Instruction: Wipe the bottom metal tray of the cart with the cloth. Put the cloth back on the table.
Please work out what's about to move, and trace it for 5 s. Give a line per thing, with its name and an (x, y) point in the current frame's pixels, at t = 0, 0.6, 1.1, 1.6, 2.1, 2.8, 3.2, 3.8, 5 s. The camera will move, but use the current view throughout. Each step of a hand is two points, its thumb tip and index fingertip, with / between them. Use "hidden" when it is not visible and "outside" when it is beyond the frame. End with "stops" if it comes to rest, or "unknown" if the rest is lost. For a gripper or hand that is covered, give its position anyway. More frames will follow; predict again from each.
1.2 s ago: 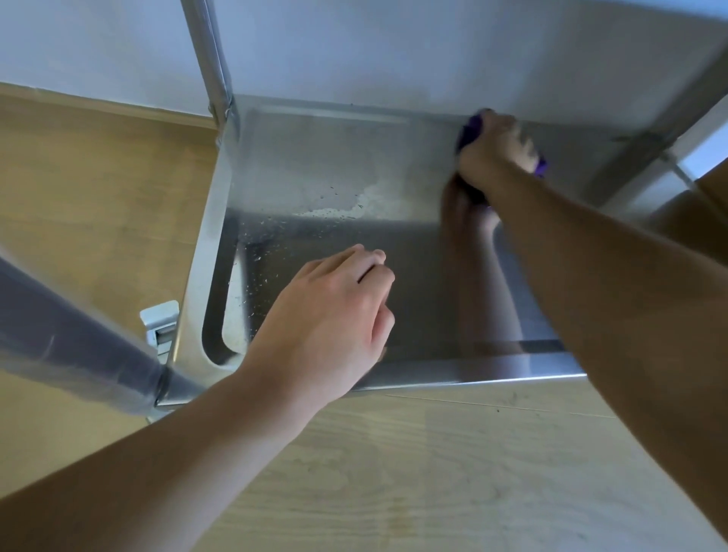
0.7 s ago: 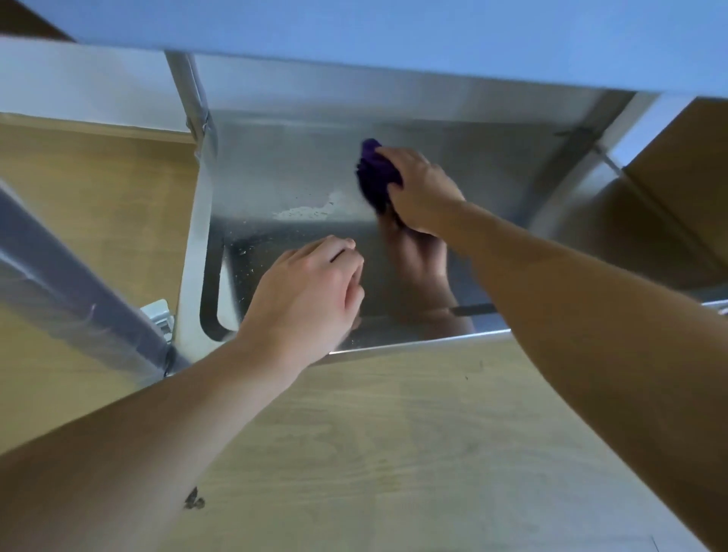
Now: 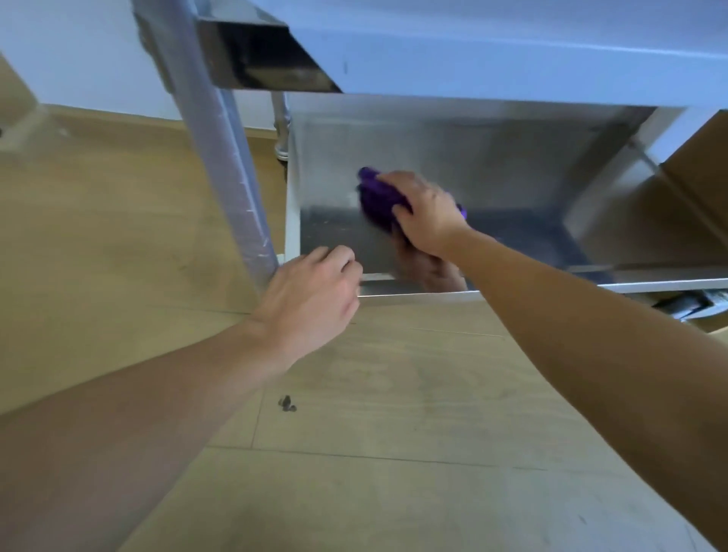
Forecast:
purple cloth: (389, 200) (343, 222) (411, 240) (416, 267) hidden hidden hidden hidden hidden
left hand: (349, 280)/(352, 282) (326, 324)/(339, 280) (374, 284)/(365, 280) (384, 285)/(373, 284) unknown
right hand: (404, 208)/(386, 178) (356, 232)/(324, 204) (429, 256)/(413, 212) (421, 282)/(425, 245) unknown

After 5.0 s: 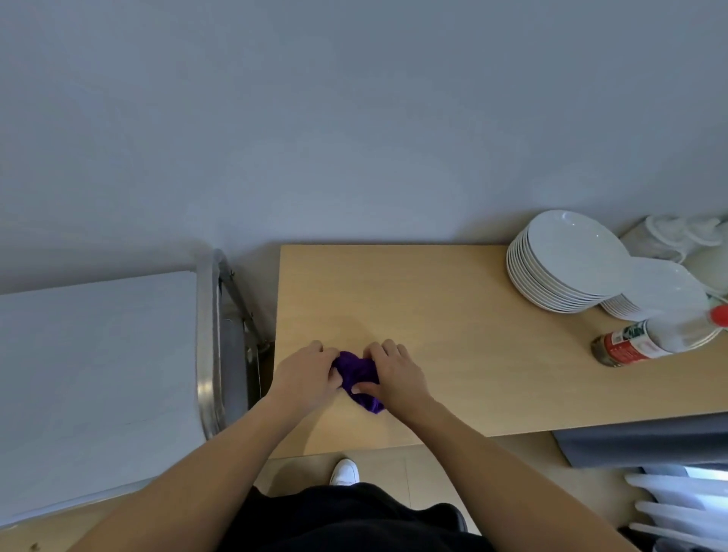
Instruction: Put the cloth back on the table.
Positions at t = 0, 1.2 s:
left hand: (339, 367)/(340, 356) (341, 394)/(343, 359)

